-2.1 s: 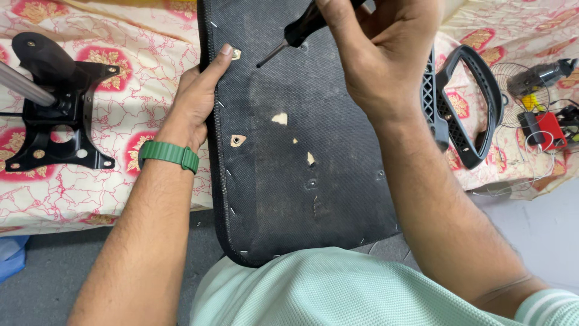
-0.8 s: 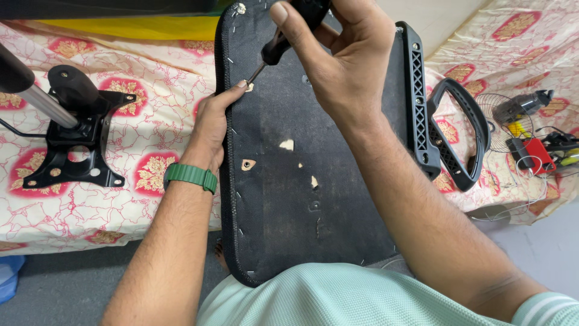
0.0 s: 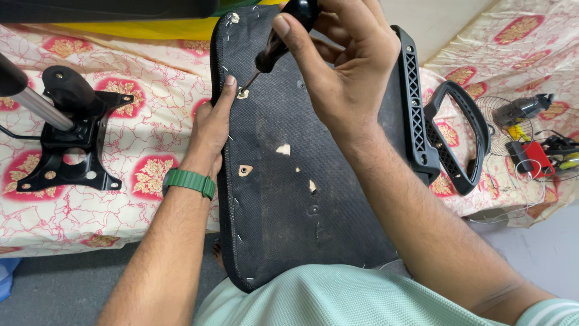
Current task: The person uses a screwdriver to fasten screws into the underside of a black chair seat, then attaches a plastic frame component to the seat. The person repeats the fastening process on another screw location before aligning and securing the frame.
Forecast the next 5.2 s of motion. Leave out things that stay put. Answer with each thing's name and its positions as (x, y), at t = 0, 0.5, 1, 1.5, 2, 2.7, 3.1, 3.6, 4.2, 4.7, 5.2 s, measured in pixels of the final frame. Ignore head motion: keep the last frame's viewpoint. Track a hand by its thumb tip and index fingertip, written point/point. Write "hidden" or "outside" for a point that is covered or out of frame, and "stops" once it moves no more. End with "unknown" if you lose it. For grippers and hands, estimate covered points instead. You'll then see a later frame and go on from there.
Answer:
black-handled screwdriver: (272, 53) (276, 50) (278, 52) (281, 55) (291, 43) (291, 36) (292, 42) (297, 35) (301, 37) (297, 51) (301, 29)
black chair seat with armrest: (317, 145) (316, 143) (320, 145) (321, 144) (322, 141) (324, 143) stops
small dark screw: (242, 91) (240, 88) (247, 89) (250, 88) (258, 79) hidden hidden hidden hidden hidden hidden
left hand: (231, 79)/(236, 100) (231, 77)/(240, 98) (238, 78)/(236, 102) (243, 77)/(245, 98) (246, 76)/(248, 100) (249, 76)/(251, 95) (249, 77)/(252, 96) (250, 78)/(262, 91) (249, 76)/(259, 89) stops
right hand: (286, 21)/outside (286, 28)/outside (285, 27)/outside (293, 31)/outside (312, 13)/outside (315, 7)/outside (314, 6)/outside (329, 3)/outside outside (300, 8)/(307, 19) outside

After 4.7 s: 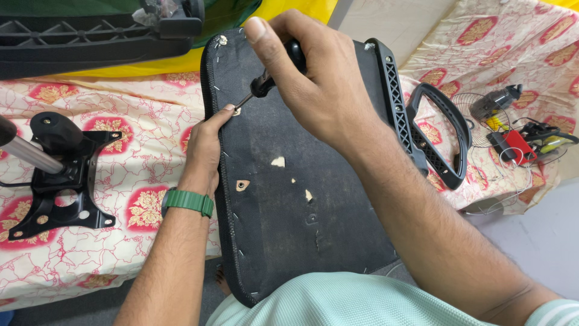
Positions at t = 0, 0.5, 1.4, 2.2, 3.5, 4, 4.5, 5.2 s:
black-handled screwdriver: (266, 81) (264, 64) (264, 67) (263, 86) (265, 72) stops
right hand: (261, 44)/(271, 51) (262, 38)/(269, 0) (291, 34)/(278, 9) (264, 40)/(252, 17) (282, 43)/(284, 22) (278, 47)/(287, 20) (286, 45)/(288, 24) (287, 39)/(282, 18)

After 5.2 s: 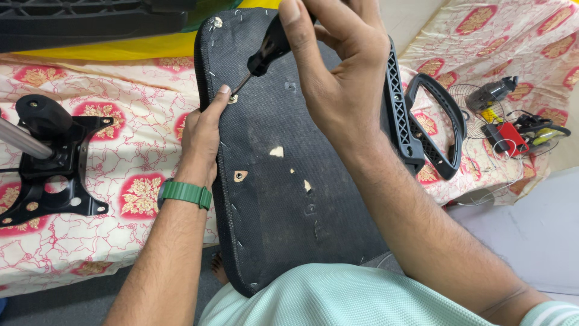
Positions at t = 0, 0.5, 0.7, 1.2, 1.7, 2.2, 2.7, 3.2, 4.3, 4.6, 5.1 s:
black-handled screwdriver: (265, 55) (266, 54) (269, 48) (274, 47) (273, 47) (275, 42) (278, 37) (283, 33) (274, 39) (279, 31) (282, 30)
small dark screw: (232, 97) (231, 96) (231, 95) (235, 93) (239, 92) (239, 89) (236, 84) (240, 86) (237, 87) (241, 86) (248, 85)
left hand: (224, 90)/(231, 106) (222, 89)/(233, 104) (222, 89)/(232, 104) (222, 88)/(225, 108) (224, 88)/(225, 111) (218, 83)/(217, 110) (219, 91)/(198, 57) (236, 96)/(231, 79) (236, 103)/(227, 81) (236, 104)/(230, 82) (236, 98)/(235, 84)
right hand: (293, 16)/outside (286, 23)/outside (298, 11)/outside (303, 13)/outside (294, 21)/outside outside outside outside (284, 3)/outside (314, 4)/outside outside

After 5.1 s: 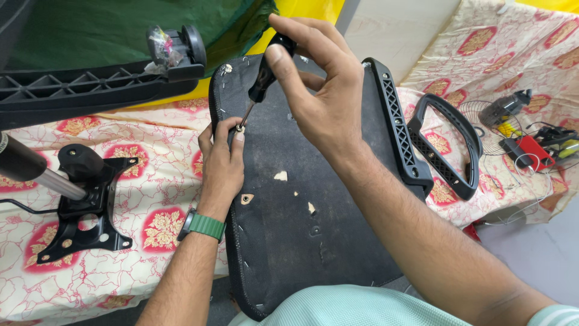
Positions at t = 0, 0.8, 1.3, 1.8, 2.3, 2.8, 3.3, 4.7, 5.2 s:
black-handled screwdriver: (264, 81) (284, 98) (266, 137) (242, 149) (251, 158) (267, 147) (267, 140) (276, 147) (273, 152)
black chair seat with armrest: (315, 169) (327, 177) (333, 184) (328, 186) stops
small dark screw: (240, 129) (264, 146) (258, 187) (241, 194) (249, 202) (272, 197) (261, 195) (280, 194) (275, 195)
left hand: (239, 134)/(238, 121) (238, 154)/(232, 140) (241, 184)/(230, 171) (239, 188)/(225, 173) (239, 190)/(220, 172) (235, 188)/(218, 172) (236, 188)/(221, 173) (234, 185)/(219, 172) (231, 185)/(218, 173)
right hand: (276, 53)/(273, 22) (281, 74)/(286, 41) (279, 94)/(291, 95) (260, 106)/(283, 122) (266, 123)/(266, 121) (271, 120)/(254, 90) (279, 105)/(265, 83) (276, 125)/(265, 96) (255, 133)/(245, 105)

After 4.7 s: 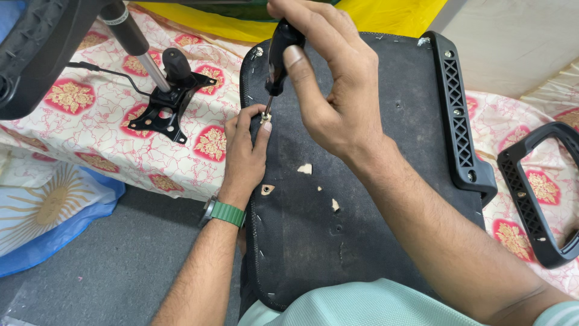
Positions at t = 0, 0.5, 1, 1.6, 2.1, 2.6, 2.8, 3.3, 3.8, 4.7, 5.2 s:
black-handled screwdriver: (278, 71) (277, 78) (282, 70) (291, 102) hidden hidden hidden hidden hidden (304, 86) (423, 105)
black chair seat with armrest: (358, 167) (356, 166) (355, 165) (357, 164) (359, 163) (359, 163) (360, 163) (360, 162) (362, 164) (359, 161) (344, 158)
small dark screw: (266, 116) (265, 118) (265, 117) (262, 120) (266, 110) (267, 112) (267, 112) (268, 114) (272, 108) (280, 97) (391, 111)
left hand: (269, 125)/(263, 110) (266, 125)/(262, 111) (266, 124)/(262, 110) (267, 122)/(260, 107) (271, 127)/(258, 102) (280, 132)/(257, 102) (282, 131)/(259, 100) (280, 131)/(256, 99) (284, 131)/(260, 100) (282, 131)/(259, 103) (261, 134)/(242, 113)
right hand: (288, 52)/(276, 11) (269, 54)/(260, 16) (280, 45)/outside (262, 115)/(280, 101) (263, 115)/(274, 109) (255, 114)/(266, 105) (261, 108)/(279, 110) (272, 118)/(264, 110) (264, 112)/(277, 107) (279, 90)/(287, 86) (389, 103)/(401, 114)

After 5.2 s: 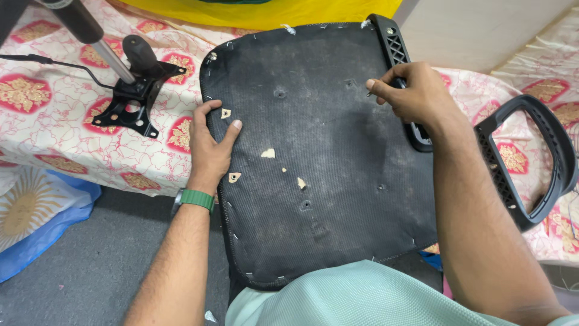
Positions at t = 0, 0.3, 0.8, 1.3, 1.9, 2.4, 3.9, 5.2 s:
black-handled screwdriver: (402, 85) (434, 130) (432, 143) (418, 146) (430, 154) (449, 193) (436, 194) (391, 257)
black chair seat with armrest: (327, 145) (314, 142) (308, 140) (304, 143) (307, 132) (311, 127) (309, 138) (313, 140)
small dark screw: (370, 92) (398, 109) (400, 115) (389, 117) (405, 113) hidden hidden hidden
left hand: (239, 125)/(217, 103) (232, 121)/(215, 103) (232, 122)/(219, 106) (236, 117)/(221, 108) (363, 107)/(357, 83) (454, 161)/(456, 153) (240, 146)/(215, 138) (237, 82)/(237, 103)
right hand: (368, 84)/(380, 96) (400, 103)/(407, 115) (401, 109)/(408, 119) (391, 111)/(400, 122) (409, 106)/(409, 114) (444, 160)/(446, 159) (429, 139)/(434, 146) (412, 211)/(408, 222)

